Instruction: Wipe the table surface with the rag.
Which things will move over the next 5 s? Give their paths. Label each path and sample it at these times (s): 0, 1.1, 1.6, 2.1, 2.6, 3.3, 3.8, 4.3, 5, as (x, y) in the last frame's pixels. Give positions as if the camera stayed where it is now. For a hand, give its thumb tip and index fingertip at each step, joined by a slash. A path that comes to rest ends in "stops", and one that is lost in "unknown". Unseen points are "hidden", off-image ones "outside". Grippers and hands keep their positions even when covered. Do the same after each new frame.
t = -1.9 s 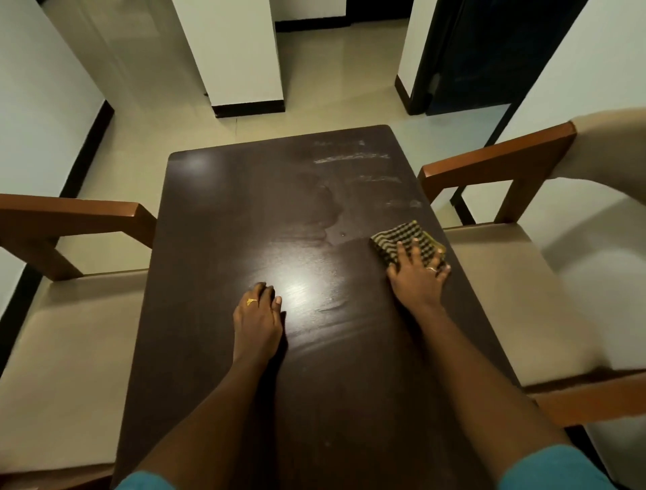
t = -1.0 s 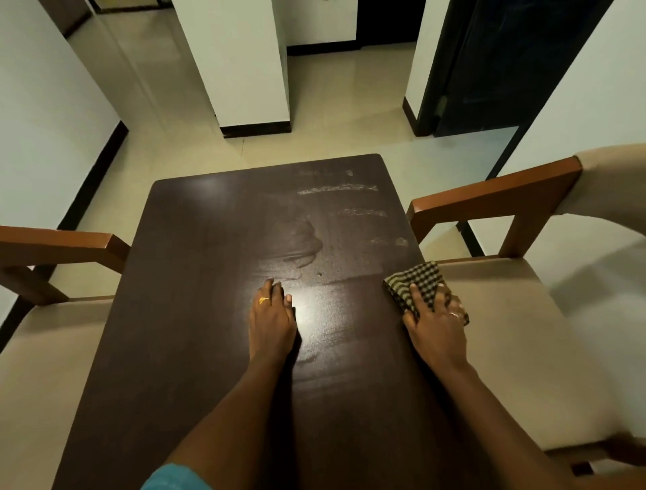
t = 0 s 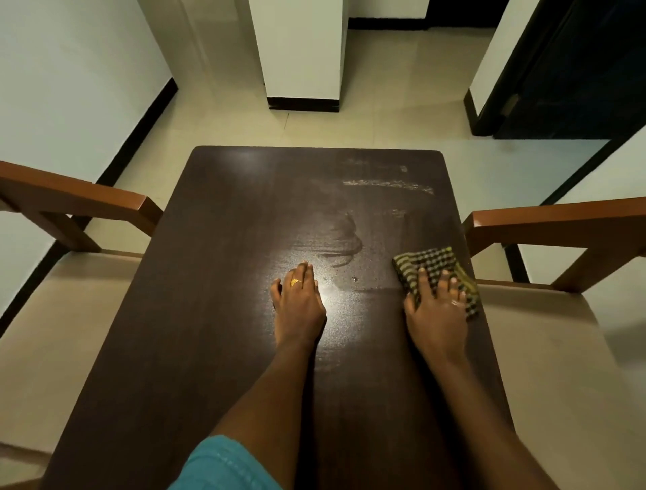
black and yellow checkered rag: (436, 278) (349, 258) (394, 212) (400, 209) (424, 165) (319, 196) (432, 170) (276, 181) (429, 156)
left hand: (311, 283)/(308, 262) (301, 283)/(294, 261) (308, 279)/(301, 262) (307, 278)/(301, 260) (306, 278)/(299, 258) (304, 275)/(298, 255) (314, 292)/(307, 266) (315, 287)/(318, 278) (307, 277)/(301, 257)
right hand: (409, 294)/(425, 267) (338, 283)/(330, 256) (382, 229)/(386, 209) (390, 226)/(394, 213) (409, 179)/(413, 165) (317, 215)/(310, 197) (415, 178)/(428, 166) (271, 198)/(266, 184) (413, 168)/(423, 155)

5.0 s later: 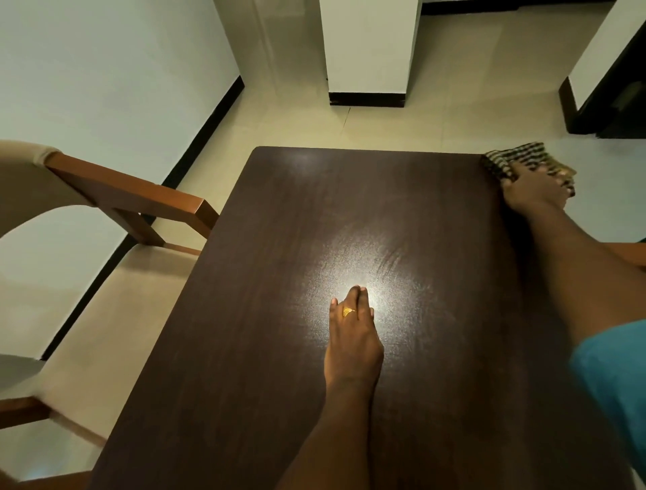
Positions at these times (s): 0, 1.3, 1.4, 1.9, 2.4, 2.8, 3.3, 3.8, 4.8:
black and yellow checkered rag: (529, 167) (527, 188) (535, 200) (544, 298) (521, 194) (472, 172) (407, 192) (509, 171) (528, 187)
left hand: (365, 310)/(360, 284) (370, 310)/(360, 286) (370, 311)/(359, 287) (369, 314)/(359, 290) (367, 311)/(357, 286) (370, 310)/(359, 285) (371, 310)/(359, 284) (370, 310)/(360, 284) (280, 257)/(277, 232)
right hand: (506, 181)/(520, 165) (509, 208)/(517, 189) (516, 219)/(524, 200) (508, 298)/(524, 283) (504, 213)/(510, 200) (440, 187)/(449, 173) (410, 211)/(396, 187) (485, 187)/(485, 166) (504, 197)/(512, 176)

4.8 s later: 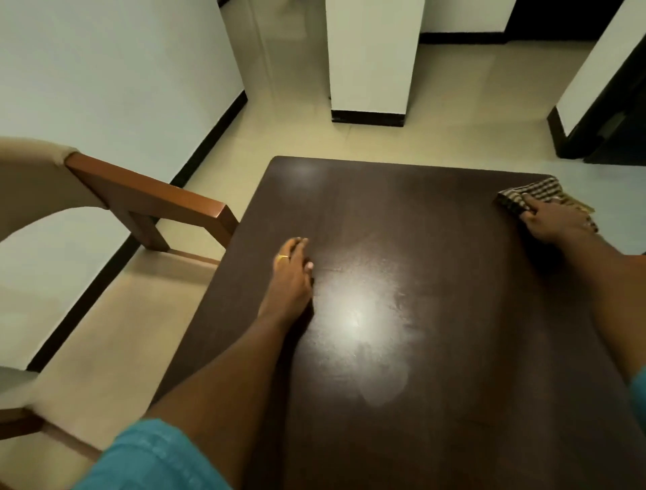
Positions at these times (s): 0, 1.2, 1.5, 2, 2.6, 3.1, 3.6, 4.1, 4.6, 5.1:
black and yellow checkered rag: (545, 202) (272, 170) (275, 167) (363, 168) (255, 194) (274, 201) (280, 205) (531, 189) (533, 219) (254, 237)
left hand: (310, 262)/(306, 238) (218, 261)/(225, 272) (219, 263)/(226, 271) (217, 262)/(223, 270) (211, 262)/(219, 268) (195, 274)/(209, 291) (241, 260)/(240, 248) (339, 262)/(331, 237) (303, 279)/(294, 260) (206, 302)/(196, 284)
right hand: (522, 211)/(528, 192) (252, 183)/(260, 171) (262, 175)/(266, 163) (350, 175)/(362, 163) (234, 212)/(239, 202) (270, 214)/(272, 204) (268, 223)/(274, 205) (508, 198)/(524, 188) (511, 233)/(524, 223) (244, 255)/(243, 238)

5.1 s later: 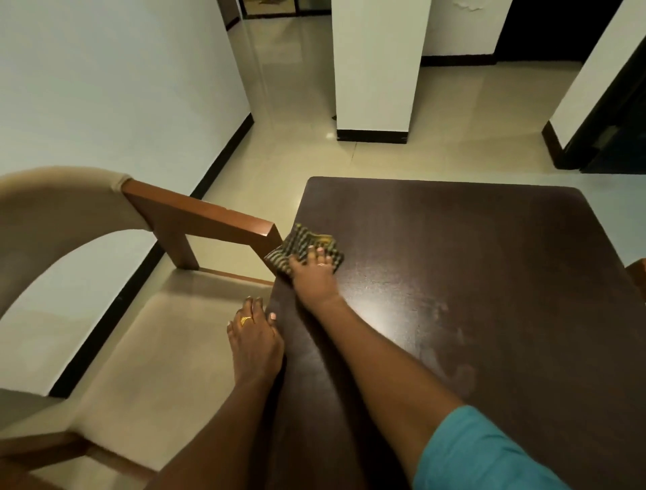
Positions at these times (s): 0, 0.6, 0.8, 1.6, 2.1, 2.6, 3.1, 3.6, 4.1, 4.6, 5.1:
black and yellow checkered rag: (305, 252) (510, 295) (644, 332) (273, 372) (616, 459) outside outside outside outside outside outside
left hand: (271, 314)/(257, 297) (333, 366)/(319, 344) (349, 399)/(333, 371) (232, 472)/(220, 437) outside/(250, 446) outside outside outside outside outside outside
right hand: (298, 269)/(293, 252) (514, 323)/(504, 293) (628, 356)/(634, 325) (270, 406)/(266, 369) outside/(604, 446) outside outside outside outside outside outside

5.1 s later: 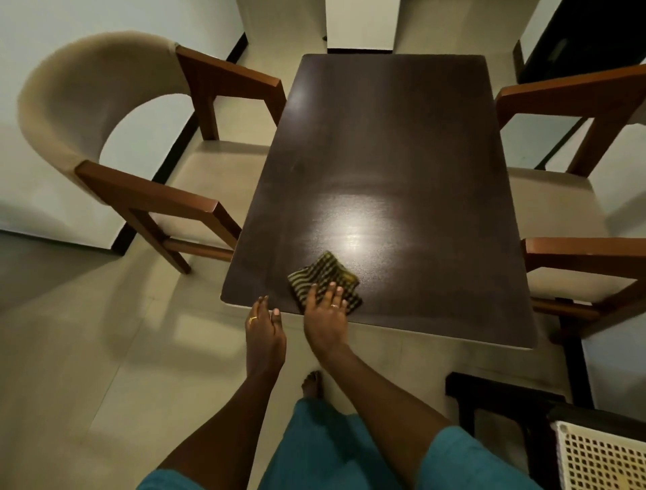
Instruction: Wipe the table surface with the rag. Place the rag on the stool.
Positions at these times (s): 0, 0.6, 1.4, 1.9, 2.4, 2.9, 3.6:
black and yellow checkered rag: (325, 283) (466, 311) (642, 354) (634, 418) (632, 471) outside (642, 488)
left hand: (274, 310)/(265, 299) (384, 279)/(380, 266) (553, 306)/(534, 288) (630, 394)/(621, 375) (643, 463)/outside outside (619, 489)/(629, 467)
right hand: (313, 318)/(320, 293) (447, 352)/(456, 345) outside/(644, 356) (635, 427)/outside outside outside outside

